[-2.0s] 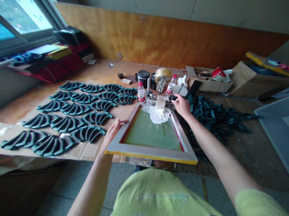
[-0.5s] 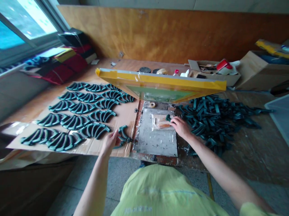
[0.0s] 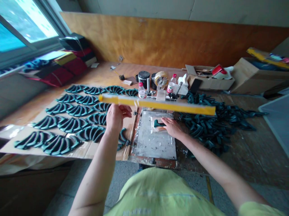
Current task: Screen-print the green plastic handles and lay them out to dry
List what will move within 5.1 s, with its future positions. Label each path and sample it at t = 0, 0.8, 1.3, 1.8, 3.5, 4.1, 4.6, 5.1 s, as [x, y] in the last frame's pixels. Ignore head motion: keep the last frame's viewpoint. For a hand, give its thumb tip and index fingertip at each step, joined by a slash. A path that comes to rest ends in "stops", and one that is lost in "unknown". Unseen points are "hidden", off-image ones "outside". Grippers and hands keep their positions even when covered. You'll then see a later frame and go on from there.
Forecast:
screen-printing frame with yellow tape: [157, 106] [152, 135] [152, 134] [157, 108] [165, 95] stops
small wooden squeegee: [161, 95] [159, 123] [160, 119] [162, 95] stops
bunch of green plastic handles: [123, 137] [123, 137] [123, 137] [123, 137] [123, 137] [118, 136] [116, 114] [126, 106]
green plastic handle: [111, 148] [111, 148] [111, 148] [111, 148] [111, 148] [110, 143] [103, 116] [112, 106]
green plastic handle: [159, 124] hidden hidden [161, 124] [105, 152] [102, 151] [105, 123] [118, 113]
green plastic handle: hidden hidden hidden hidden [192, 129] [188, 127] [190, 130] [177, 128]
left hand: [114, 98]/[127, 101] [133, 136]/[131, 132] [133, 136]/[131, 132] [119, 98]/[127, 99] [118, 145]/[113, 147] [124, 138]/[117, 142] [124, 119]/[117, 121] [134, 110]/[128, 110]
right hand: [167, 124]/[163, 122] [165, 124]/[161, 127] [161, 122]/[157, 120] [172, 116]/[173, 113] [195, 130]/[191, 129] [188, 129]/[186, 128] [189, 132]/[188, 130] unknown

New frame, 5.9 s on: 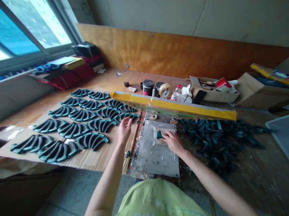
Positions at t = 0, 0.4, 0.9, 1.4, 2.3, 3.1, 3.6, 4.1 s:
screen-printing frame with yellow tape: [169, 109] [165, 118] [155, 147] [155, 146] [165, 115] [160, 104] [160, 104] [156, 145]
small wooden squeegee: hidden [169, 107] [165, 121] [166, 135] [166, 105] stops
green plastic handle: [161, 136] [162, 135] hidden hidden [163, 136] [150, 141] [127, 150] [127, 150]
green plastic handle: hidden hidden hidden hidden hidden [194, 161] [165, 138] hidden
left hand: [131, 119]/[130, 117] [121, 106]/[133, 111] [136, 144]/[134, 137] [135, 144]/[135, 139] [126, 107]/[134, 109] unknown
right hand: [163, 139]/[160, 135] [168, 133]/[168, 127] [166, 123]/[164, 119] [167, 136]/[166, 138] [175, 128]/[175, 127] [199, 164]/[194, 155] [170, 139]/[165, 136] [178, 129]/[176, 125]

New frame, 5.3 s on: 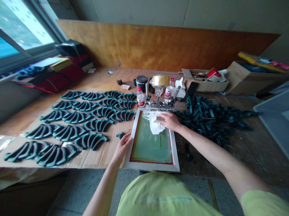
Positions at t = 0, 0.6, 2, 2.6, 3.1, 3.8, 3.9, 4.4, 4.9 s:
screen-printing frame with yellow tape: [153, 139] [158, 96] [160, 97] [160, 97] [155, 128] [152, 139] [153, 139] [152, 139] [160, 101]
small wooden squeegee: [160, 119] hidden hidden hidden [159, 103] [159, 127] [162, 125] [160, 118] hidden
green plastic handle: hidden [159, 128] hidden [118, 140] stops
green plastic handle: hidden hidden [191, 140] [160, 128] hidden hidden hidden hidden [161, 128]
left hand: [133, 138]/[132, 134] [123, 102]/[131, 103] unknown
right hand: [160, 122]/[157, 118] [164, 129]/[164, 124] [190, 145]/[190, 139] [164, 130]/[159, 128] unknown

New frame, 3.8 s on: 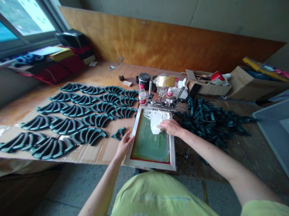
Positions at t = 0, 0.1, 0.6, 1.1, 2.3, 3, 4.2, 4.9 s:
screen-printing frame with yellow tape: [152, 138] [152, 138] [152, 138] [163, 100] [163, 96] [155, 130] [152, 138] [158, 95]
small wooden squeegee: [161, 127] [165, 125] [163, 118] hidden hidden [163, 103] [163, 119] hidden
green plastic handle: hidden hidden hidden [161, 128] [112, 140] hidden [113, 140] [113, 140]
green plastic handle: hidden hidden hidden hidden [191, 127] hidden hidden [160, 127]
left hand: [134, 136]/[131, 131] [134, 136]/[132, 132] [134, 135]/[132, 131] [123, 98]/[133, 99] [118, 139]/[117, 146] [120, 118]/[129, 118] [133, 137]/[131, 133] [132, 107]/[137, 108]
right hand: [166, 127]/[162, 129] [167, 127]/[164, 128] [162, 121]/[158, 118] [171, 121]/[175, 111] [188, 130]/[189, 127] unknown

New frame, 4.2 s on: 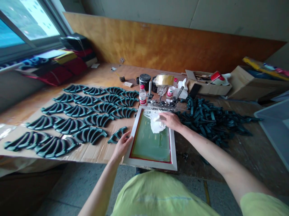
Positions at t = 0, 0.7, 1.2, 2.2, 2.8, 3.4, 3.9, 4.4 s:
screen-printing frame with yellow tape: [152, 137] [158, 96] [151, 95] [154, 133] [152, 137] [152, 137] [161, 107] [169, 97]
small wooden squeegee: [162, 118] hidden hidden [163, 105] [161, 124] [162, 124] [163, 98] hidden
green plastic handle: hidden [160, 126] [110, 147] hidden [110, 146] stops
green plastic handle: hidden hidden [193, 132] hidden hidden hidden [161, 127] [141, 139]
left hand: [133, 136]/[131, 132] [132, 106]/[137, 107] [115, 146]/[118, 148] [124, 122]/[131, 122] [133, 137]/[130, 133] [133, 137]/[130, 132] [122, 99]/[132, 102] [146, 139]/[149, 143]
right hand: [162, 122]/[158, 117] [162, 130]/[162, 127] [189, 138]/[186, 139] [174, 122]/[174, 122] [164, 124]/[162, 125] [162, 126]/[159, 123] [173, 117]/[173, 114] [152, 142]/[150, 140]

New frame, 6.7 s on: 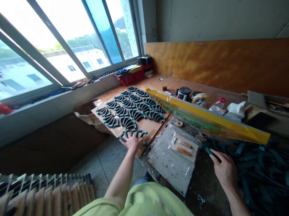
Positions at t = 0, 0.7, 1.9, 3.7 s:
screen-printing frame with yellow tape: [196, 116] [196, 116] [175, 135] [173, 122]
green plastic handle: [144, 133] [155, 126] hidden hidden
green plastic handle: [138, 133] [149, 123] hidden hidden
green plastic handle: [133, 132] [146, 122] hidden hidden
green plastic handle: [127, 133] [142, 121] hidden hidden
green plastic handle: [122, 137] [139, 124] hidden hidden
green plastic handle: [211, 153] [209, 157] hidden [182, 145]
left hand: [142, 138]/[136, 136] [153, 131]/[150, 127] [150, 111]/[156, 117] [157, 109]/[160, 109]

